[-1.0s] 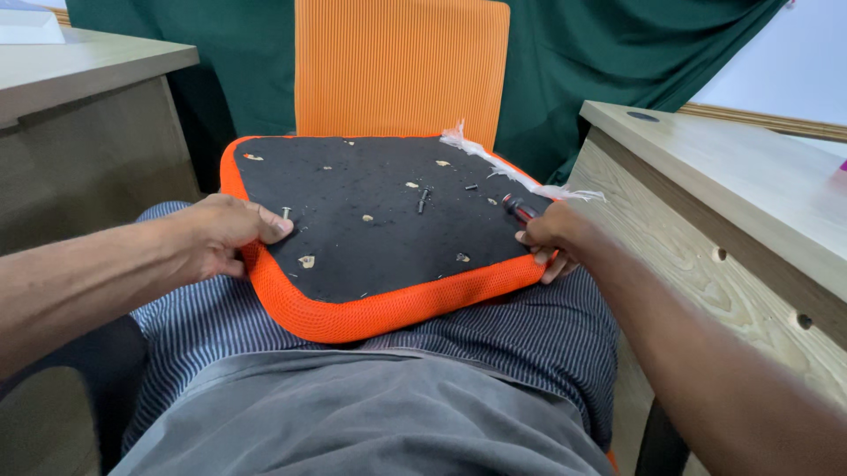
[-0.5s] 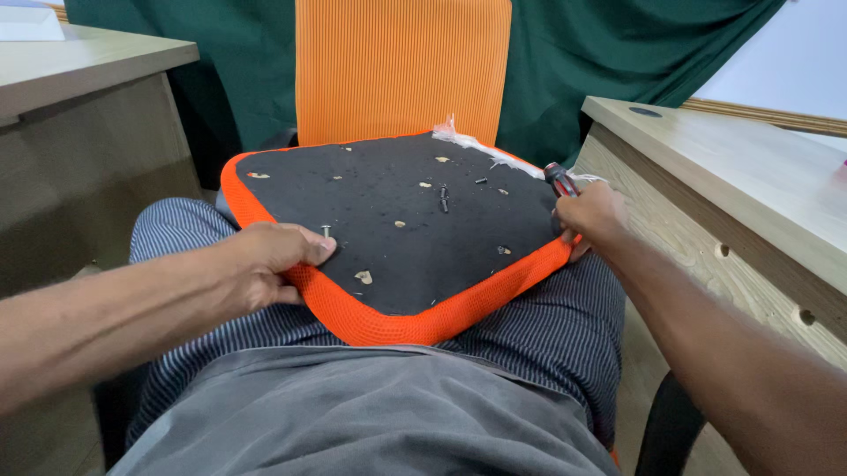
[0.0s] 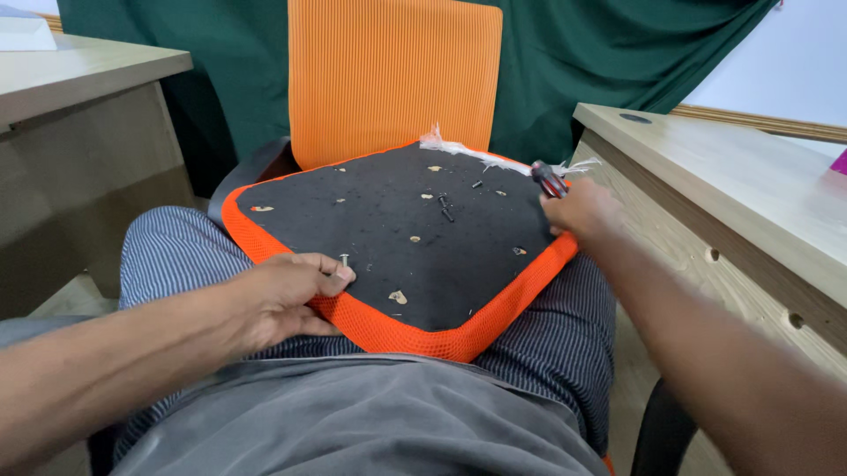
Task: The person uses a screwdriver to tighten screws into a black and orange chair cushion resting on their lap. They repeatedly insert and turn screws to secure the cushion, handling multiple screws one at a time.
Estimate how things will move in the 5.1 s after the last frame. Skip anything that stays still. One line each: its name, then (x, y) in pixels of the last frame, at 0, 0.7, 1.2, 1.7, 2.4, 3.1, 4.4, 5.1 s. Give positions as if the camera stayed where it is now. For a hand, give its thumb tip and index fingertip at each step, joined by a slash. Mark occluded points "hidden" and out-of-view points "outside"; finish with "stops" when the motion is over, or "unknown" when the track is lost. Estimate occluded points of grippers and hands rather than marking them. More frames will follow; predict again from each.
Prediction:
red and black screwdriver: (555, 186) (489, 185) (496, 168) (496, 170) (476, 171) (480, 184) (445, 170) (445, 168)
small silver screw: (344, 262) (409, 263) (396, 254) (395, 267) (393, 265) (394, 271) (402, 277) (405, 279)
left hand: (347, 274)/(355, 278) (403, 277)/(400, 271) (394, 267)/(395, 267) (392, 280)/(390, 276) (395, 281)/(397, 276) (399, 286)/(400, 279) (398, 288)/(403, 283) (394, 288)/(407, 277)
right hand: (546, 195)/(562, 206) (474, 154)/(469, 191) (472, 167)/(476, 176) (457, 194)/(469, 173) (434, 191)/(453, 169) (446, 210)/(452, 191) (409, 202)/(437, 190) (415, 215)/(426, 211)

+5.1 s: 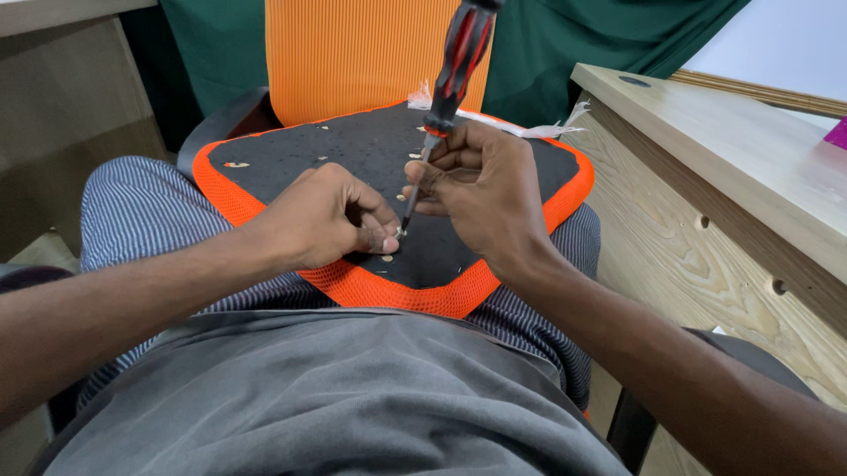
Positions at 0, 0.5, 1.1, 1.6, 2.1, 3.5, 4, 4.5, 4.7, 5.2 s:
red and black screwdriver: (442, 112) (443, 110) (455, 106) (463, 114) (460, 122) (438, 113) (409, 111) (411, 111) (412, 110) (451, 95)
small silver screw: (398, 235) (390, 231) (379, 220) (379, 223) (378, 234) stops
left hand: (386, 244)/(400, 233) (385, 241)/(391, 233) (378, 231)/(388, 219) (384, 233)/(387, 227) (375, 244)/(377, 248) (395, 245)/(386, 246) (389, 246)/(385, 249) (394, 247)/(370, 251) (392, 248)/(363, 255) (393, 244)/(391, 239)
right hand: (410, 165)/(421, 161) (403, 162)/(421, 148) (401, 157)/(421, 148) (405, 156)/(425, 147) (404, 169)/(424, 161) (400, 167)/(409, 148) (381, 175)/(383, 163) (379, 183)/(396, 169) (378, 180)/(395, 169) (407, 156)/(415, 148)

